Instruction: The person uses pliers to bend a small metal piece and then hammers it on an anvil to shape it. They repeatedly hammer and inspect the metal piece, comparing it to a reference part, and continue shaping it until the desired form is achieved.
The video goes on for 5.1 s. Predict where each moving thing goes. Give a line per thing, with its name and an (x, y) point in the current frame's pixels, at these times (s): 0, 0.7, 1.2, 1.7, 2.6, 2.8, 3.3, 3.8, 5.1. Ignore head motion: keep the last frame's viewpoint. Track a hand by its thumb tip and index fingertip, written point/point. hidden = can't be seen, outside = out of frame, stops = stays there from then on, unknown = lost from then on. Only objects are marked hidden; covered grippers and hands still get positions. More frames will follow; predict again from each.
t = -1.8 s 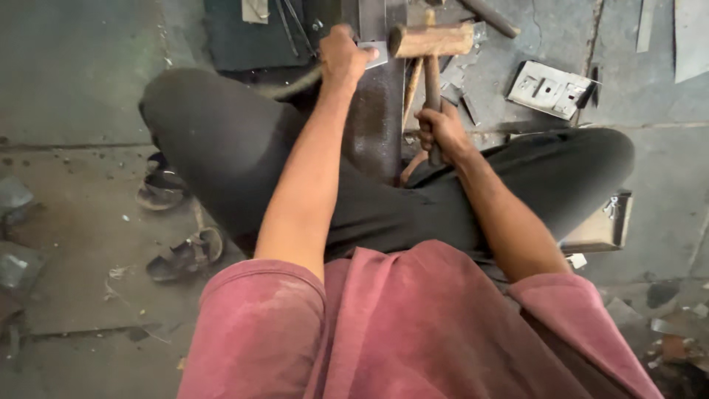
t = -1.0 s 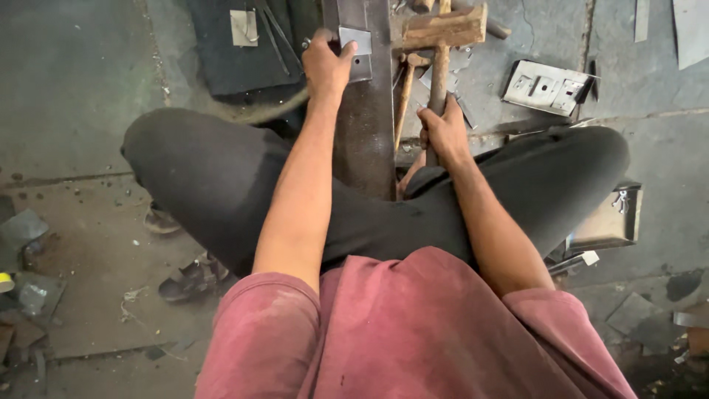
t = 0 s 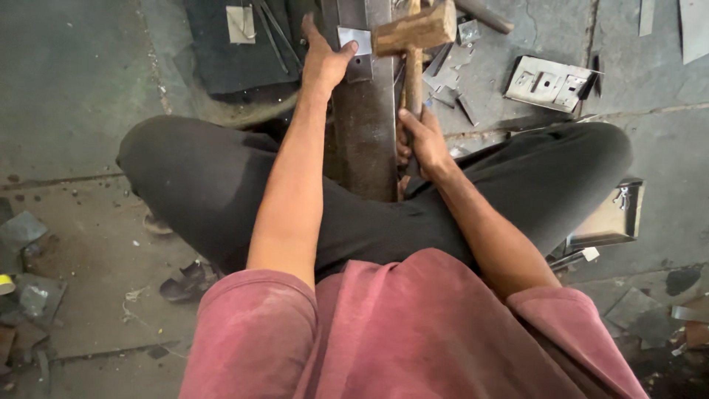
large wooden mallet: (414, 53) (438, 42) (444, 47) (438, 36) (415, 49) (406, 50) (404, 57) (397, 62) (377, 112)
small bent sheet-metal piece: (354, 41) (355, 40) (355, 40) (355, 40) (359, 43) (359, 42) (358, 43) (354, 44) outside
left hand: (359, 38)/(299, 0) (357, 38)/(306, 7) (357, 37)/(308, 16) (358, 37)/(328, 14) (357, 47)/(347, 40) (359, 48)/(349, 40) (361, 47)/(350, 39) (361, 47)/(354, 36) outside
right hand: (402, 106)/(404, 118) (408, 100)/(409, 113) (409, 101)/(411, 114) (416, 98)/(420, 107) (409, 112)/(425, 102) (404, 112)/(420, 105) (398, 116)/(415, 106) (392, 118)/(406, 109) (410, 132)/(411, 109)

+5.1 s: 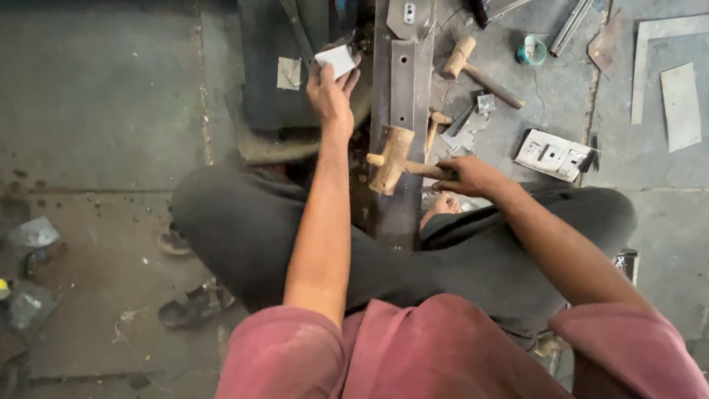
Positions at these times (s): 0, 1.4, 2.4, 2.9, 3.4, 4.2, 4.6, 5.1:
large wooden mallet: (405, 165) hidden hidden (401, 163) (399, 165) (480, 108) (488, 108) (456, 115)
small bent sheet-metal piece: (335, 62) (426, 121) (403, 113) (385, 97) stops
metal reference part with oval fitting: (409, 16) (431, 164) (421, 175) (400, 217) (406, 219) stops
left hand: (327, 62)/(330, 48) (406, 120)/(427, 98) (385, 117)/(401, 103) (387, 93)/(378, 89) (397, 97)/(381, 96) (396, 103)/(372, 88) (395, 104)/(366, 90) (394, 103)/(363, 90)
right hand: (435, 187)/(437, 166) (446, 163)/(437, 154) (437, 180)/(431, 176) (412, 206)/(416, 189) (431, 187)/(440, 173) (448, 159)/(450, 162) (448, 158)/(448, 162) (429, 168)/(432, 170)

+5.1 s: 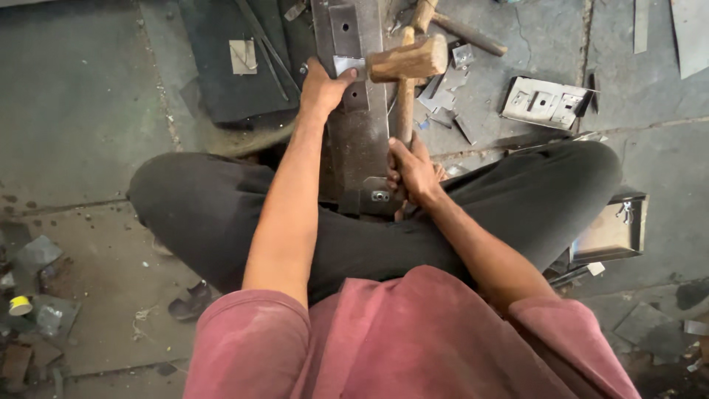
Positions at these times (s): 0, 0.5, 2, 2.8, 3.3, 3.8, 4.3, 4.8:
large wooden mallet: (408, 80) (410, 79) (351, 173) (368, 209) stops
small bent sheet-metal piece: (349, 67) (349, 66) (298, 29) (371, 59) (393, 78) (409, 96) (411, 101) (417, 99)
metal reference part with oval fitting: (377, 195) (377, 195) (377, 195) (393, 196) (416, 145) (416, 142) (419, 145) (422, 149)
left hand: (354, 72)/(321, 61) (353, 71)/(321, 62) (301, 27)/(297, 15) (334, 55)/(372, 37) (368, 80)/(395, 54) (386, 99)/(412, 71) (389, 104)/(418, 71) (393, 101)/(417, 77)
right hand: (393, 140)/(397, 141) (393, 135)/(397, 132) (402, 161)/(399, 139) (410, 173)/(406, 157) (443, 146)/(439, 125) (432, 151)/(435, 130) (435, 154)/(440, 131) (438, 156)/(442, 133)

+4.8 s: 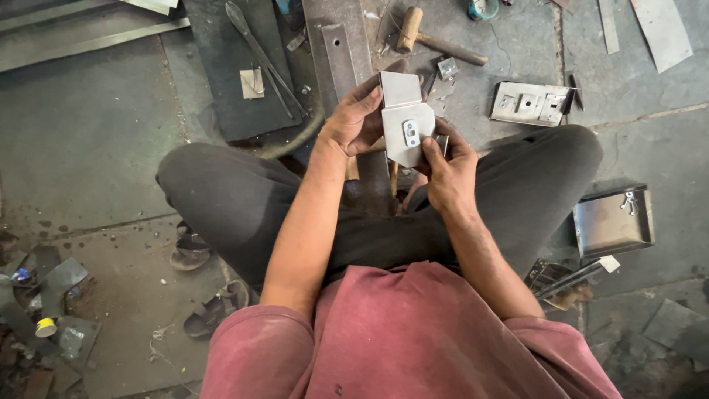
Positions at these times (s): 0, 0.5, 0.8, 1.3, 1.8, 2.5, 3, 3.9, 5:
large wooden mallet: (356, 161) (356, 161) (356, 161) (356, 161) (356, 161) (356, 161) (356, 161) (355, 112) (382, 69)
small bent sheet-metal piece: (400, 89) (403, 92) (404, 92) (405, 93) (405, 95) (408, 95) (319, 83) (342, 82) (346, 82)
metal reference part with oval fitting: (408, 129) (410, 132) (411, 132) (412, 133) (411, 135) (414, 134) (380, 191) (381, 182) (381, 182)
left hand: (379, 90)/(399, 71) (382, 94)/(404, 72) (385, 93)/(405, 74) (385, 95)/(407, 71) (385, 98)/(407, 73) (392, 97)/(414, 75) (323, 71)/(320, 65) (337, 74)/(325, 79) (351, 81)/(308, 62)
right hand: (425, 138)/(427, 119) (427, 141)/(430, 123) (427, 142)/(430, 124) (427, 143)/(431, 125) (426, 144)/(430, 126) (427, 144)/(432, 126) (391, 181)/(382, 168) (405, 135)/(414, 126) (389, 117)/(395, 117)

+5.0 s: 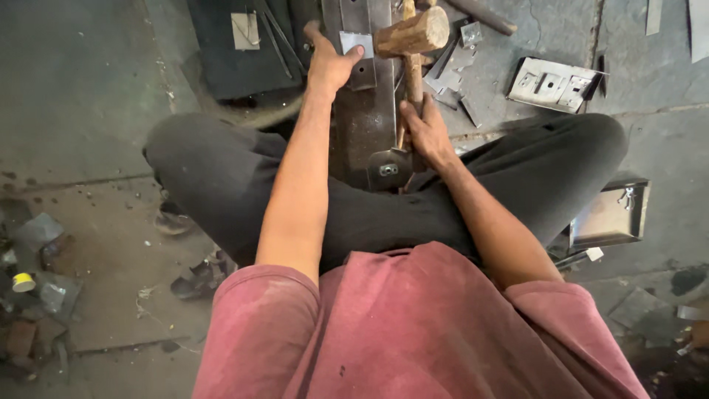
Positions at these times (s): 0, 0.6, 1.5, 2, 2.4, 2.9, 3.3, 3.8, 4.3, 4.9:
large wooden mallet: (412, 53) (430, 46) (415, 51) (374, 105) (363, 130) (370, 130) stops
small bent sheet-metal piece: (357, 44) (359, 44) (360, 43) (339, 39) (322, 5) (356, 10) (395, 45) (421, 62) (423, 61) (426, 66)
metal reference part with oval fitting: (388, 170) (388, 170) (388, 170) (388, 170) (388, 170) (397, 175) (433, 102) (424, 110) (423, 112) (427, 116)
left hand: (363, 44)/(314, 14) (366, 41)/(304, 15) (369, 38)/(302, 13) (345, 31)/(330, 24) (324, 1)/outside (331, 12)/(361, 1) (378, 46)/(399, 17) (396, 64)/(429, 33) (400, 65)/(434, 35) (400, 74)/(431, 39)
right hand: (404, 96)/(410, 95) (408, 92)/(414, 90) (404, 92)/(409, 90) (407, 129)/(413, 111) (393, 132)/(394, 110) (400, 163)/(403, 146) (449, 110)/(444, 98) (438, 113)/(433, 105) (438, 115)/(433, 106) (443, 118)/(437, 109)

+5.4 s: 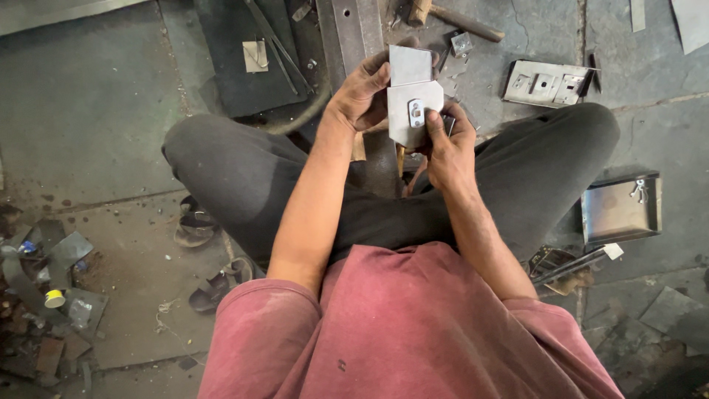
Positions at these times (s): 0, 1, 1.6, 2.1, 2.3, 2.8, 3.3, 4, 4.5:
small bent sheet-metal piece: (410, 64) (418, 81) (409, 93) (412, 95) (412, 95) (390, 42) (414, 53) (411, 60) (411, 64)
metal reference part with oval fitting: (414, 109) (449, 52) (416, 63) (417, 65) (416, 66) (446, 77) (411, 99) (410, 104) (410, 107)
left hand: (387, 71)/(414, 40) (418, 95)/(418, 77) (419, 105)/(416, 101) (419, 107)/(412, 101) (418, 108)/(412, 102) (399, 48)/(397, 28) (392, 57)/(417, 35) (386, 59)/(416, 37) (389, 66)/(417, 43)
right hand: (431, 111)/(427, 105) (439, 88)/(447, 71) (428, 84)/(428, 78) (428, 84)/(430, 79) (427, 84)/(429, 79) (457, 94)/(475, 63) (424, 108)/(431, 84) (422, 114)/(431, 89) (421, 116)/(429, 91)

